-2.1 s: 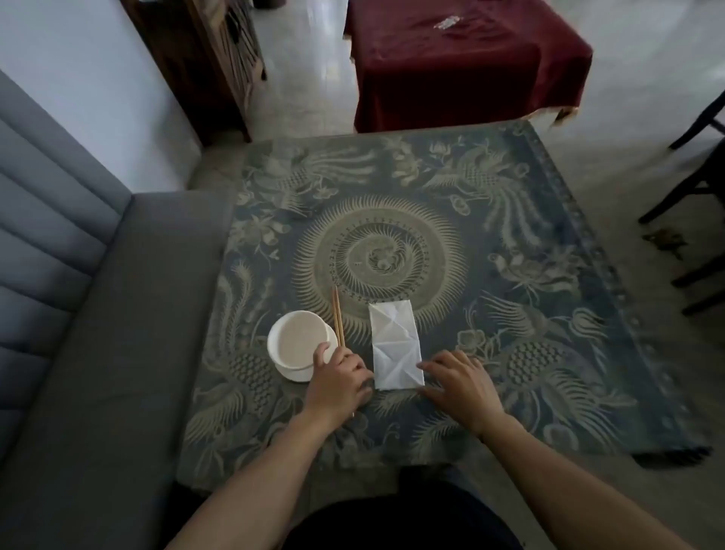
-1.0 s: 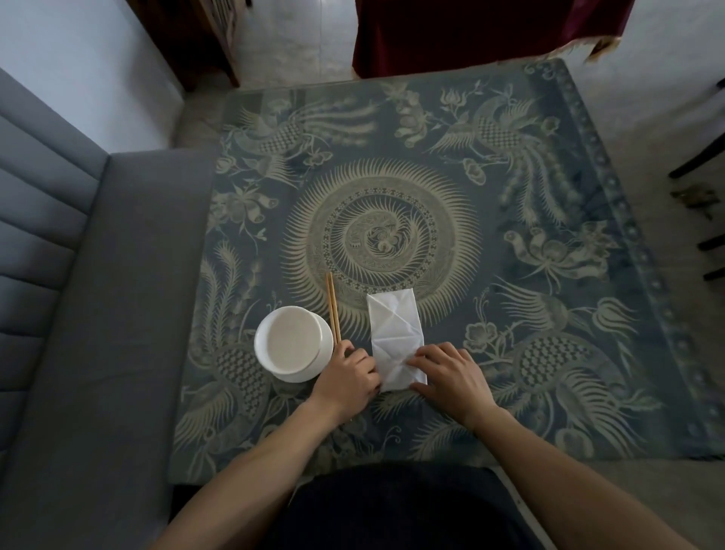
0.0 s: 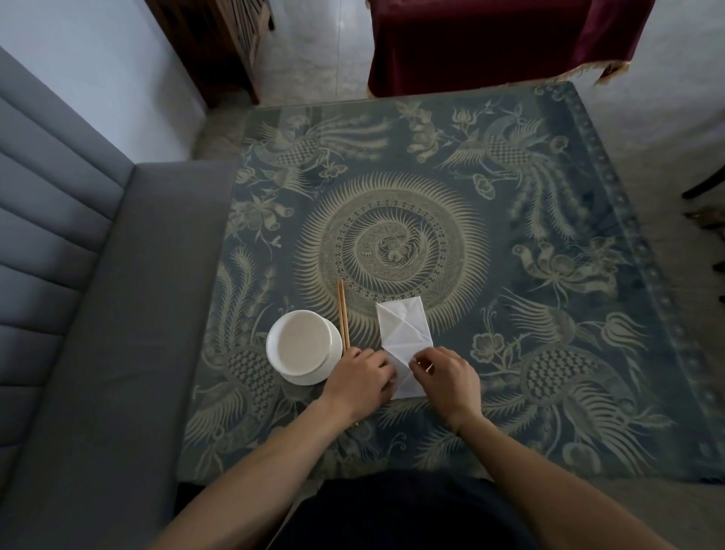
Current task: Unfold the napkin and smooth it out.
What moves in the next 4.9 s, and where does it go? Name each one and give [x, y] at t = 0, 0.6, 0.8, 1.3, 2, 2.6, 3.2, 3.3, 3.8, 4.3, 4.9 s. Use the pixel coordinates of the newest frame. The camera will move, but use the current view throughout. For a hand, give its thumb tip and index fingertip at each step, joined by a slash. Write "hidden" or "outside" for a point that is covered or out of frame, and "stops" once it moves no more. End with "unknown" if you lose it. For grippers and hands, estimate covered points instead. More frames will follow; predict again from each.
white paper napkin: [404, 342] [418, 344] [424, 343] [434, 341] stops
left hand: [397, 377]/[392, 369] [399, 387]/[401, 364] [398, 387]/[400, 365] [396, 382]/[399, 365] [393, 356]/[390, 348] [421, 341]/[413, 312] [413, 346]/[395, 309] [411, 344]/[390, 308] [419, 326]/[406, 297] [411, 325]/[396, 294] [423, 360]/[402, 329]
right hand: [414, 362]/[417, 366] [456, 345]/[458, 353] [469, 344]/[468, 349] [490, 362]/[488, 368] [475, 350]/[483, 346] [431, 342]/[436, 312] [442, 346]/[465, 309] [443, 346]/[467, 308] [431, 326]/[439, 297] [450, 321]/[466, 289] [442, 365]/[462, 330]

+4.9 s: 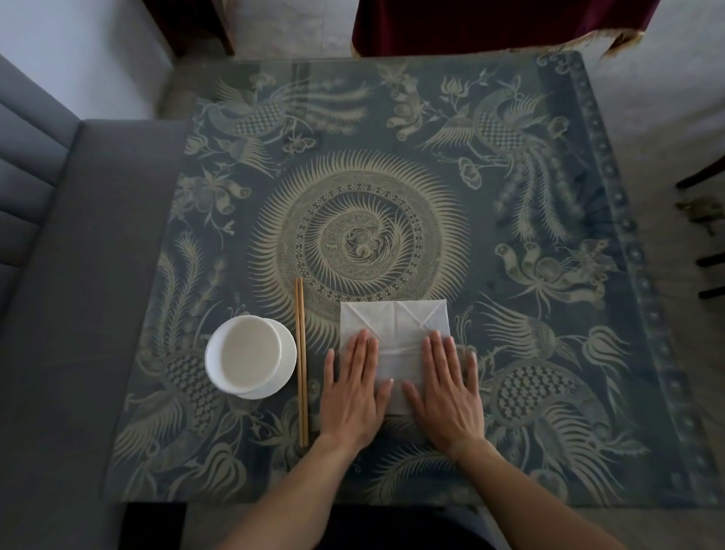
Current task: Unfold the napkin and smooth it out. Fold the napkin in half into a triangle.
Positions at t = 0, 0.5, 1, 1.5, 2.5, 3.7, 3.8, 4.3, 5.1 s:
white paper napkin: [397, 353] [397, 357] [394, 357] [396, 356] [404, 357] [430, 356] [430, 361] [435, 376] [425, 385]
left hand: [387, 375]/[366, 337] [379, 383]/[361, 344] [364, 338]/[344, 307] [423, 306]/[424, 285] [455, 302]/[453, 294] [465, 323]/[467, 317] [457, 332]/[460, 325] [425, 389]/[427, 379] [391, 413]/[401, 407]
right hand: [408, 380]/[432, 341] [433, 390]/[457, 349] [425, 387]/[426, 357] [407, 408]/[398, 374] [417, 419]/[410, 379] [416, 410]/[419, 377] [420, 420]/[419, 385] [442, 438]/[443, 402] [492, 449]/[487, 424]

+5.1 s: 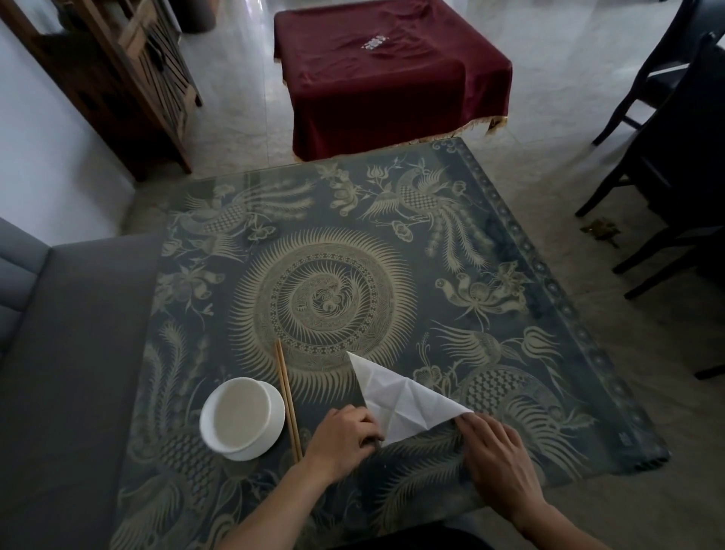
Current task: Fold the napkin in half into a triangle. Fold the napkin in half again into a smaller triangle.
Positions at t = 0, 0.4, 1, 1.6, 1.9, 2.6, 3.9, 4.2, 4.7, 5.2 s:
white paper napkin: [402, 406] [402, 405] [399, 403] [402, 404] [404, 396] [399, 404] [397, 403] [397, 402] [384, 392] [353, 379]
left hand: [378, 439]/[385, 432] [392, 401]/[394, 381] [383, 400]/[379, 366] [377, 396]/[372, 360] [399, 411]/[394, 375] [389, 434]/[369, 362] [356, 355]/[353, 351] [355, 351]/[352, 351] [358, 350]/[357, 350] [351, 341]/[349, 340]
right hand: [470, 448]/[462, 429] [419, 419]/[421, 384] [416, 428]/[430, 392] [437, 431]/[453, 396] [406, 432]/[416, 395] [446, 449]/[446, 410] [428, 455]/[418, 418] [427, 457]/[417, 419] [406, 448]/[400, 410] [366, 413]/[362, 374]

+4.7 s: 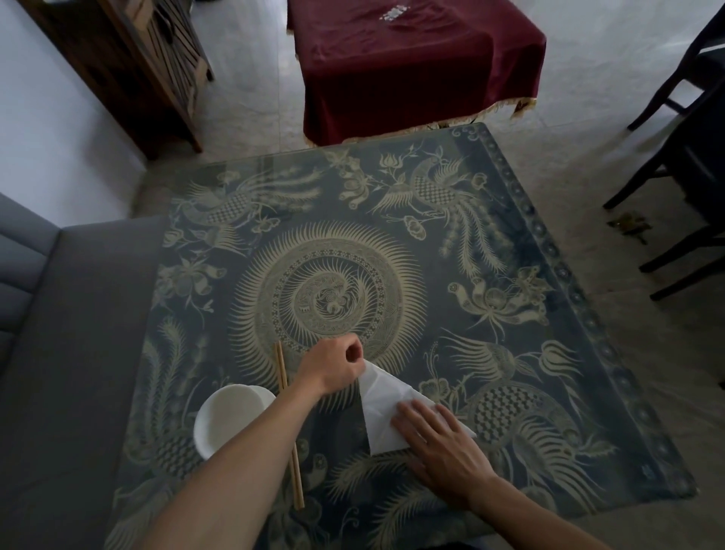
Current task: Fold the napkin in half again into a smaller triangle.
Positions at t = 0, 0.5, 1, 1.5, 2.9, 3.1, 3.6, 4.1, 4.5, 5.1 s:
white paper napkin: [387, 407] [355, 392] [396, 406] [419, 414] [391, 395] [390, 400] [392, 407] [391, 406] [391, 406] [396, 408]
left hand: [361, 360]/[360, 361] [354, 353]/[351, 352] [382, 381]/[376, 382] [409, 401]/[403, 403] [392, 452]/[385, 406] [390, 460]/[382, 412] [386, 431]/[377, 385] [385, 423]/[380, 380] [371, 428]/[359, 389] [377, 444]/[369, 403]
right hand: [408, 468]/[403, 426] [366, 428]/[365, 385] [428, 449]/[421, 426] [449, 454]/[437, 433] [403, 447]/[401, 400] [398, 443]/[401, 395] [397, 428]/[406, 387] [394, 417]/[404, 377] [411, 419]/[424, 379] [416, 452]/[425, 409]

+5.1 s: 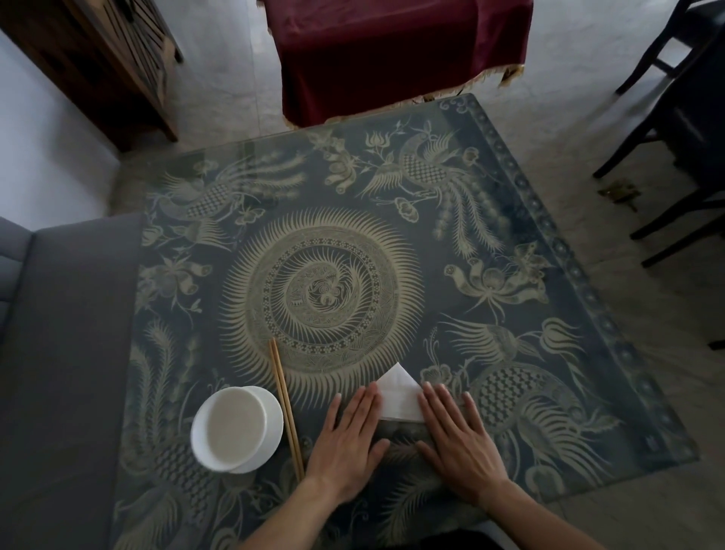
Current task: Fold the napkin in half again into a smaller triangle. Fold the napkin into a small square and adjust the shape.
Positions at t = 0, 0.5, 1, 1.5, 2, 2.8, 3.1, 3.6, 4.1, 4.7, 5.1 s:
white paper napkin: [399, 398] [398, 400] [390, 397] [394, 395] [376, 391] [384, 396] [386, 395] [384, 396] [384, 398] [384, 401] [379, 403]
left hand: [382, 436]/[371, 394] [373, 433]/[360, 390] [366, 398]/[354, 378] [368, 400]/[362, 400] [362, 398]/[356, 396] [368, 393]/[365, 389] [378, 413]/[375, 404] [398, 432]/[388, 416] [389, 453]/[391, 437] [371, 437]/[369, 412] [364, 443]/[365, 409]
right hand: [422, 441]/[428, 397] [449, 445]/[451, 407] [422, 436]/[411, 404] [431, 440]/[415, 408] [406, 449]/[392, 407] [407, 447]/[391, 416] [413, 453]/[396, 424] [424, 462]/[402, 433] [433, 484]/[408, 445] [419, 443]/[406, 414] [389, 440]/[375, 394]

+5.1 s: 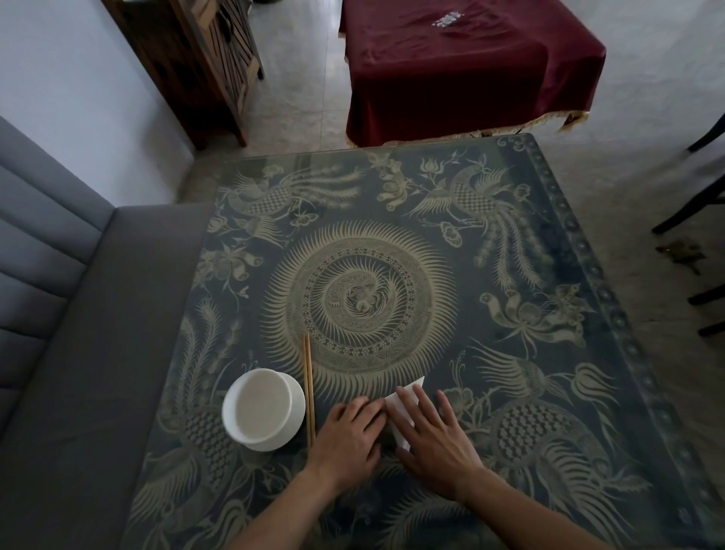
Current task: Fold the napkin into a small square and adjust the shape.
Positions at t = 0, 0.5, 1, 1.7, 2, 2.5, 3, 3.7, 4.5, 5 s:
left hand: [378, 447]/[383, 415] [373, 451]/[382, 420] [369, 446]/[381, 415] [402, 446]/[407, 404] [398, 472]/[406, 423] [391, 460]/[388, 412] [392, 459]/[398, 411] [394, 454]/[406, 401] [389, 462]/[410, 412] [410, 385]/[402, 368]
right hand: [402, 450]/[396, 403] [384, 443]/[385, 398] [427, 415]/[427, 380] [430, 423]/[414, 383] [423, 428]/[412, 385] [405, 434]/[410, 383] [393, 439]/[407, 382] [398, 432]/[407, 382] [397, 452]/[422, 365] [407, 411]/[431, 364]

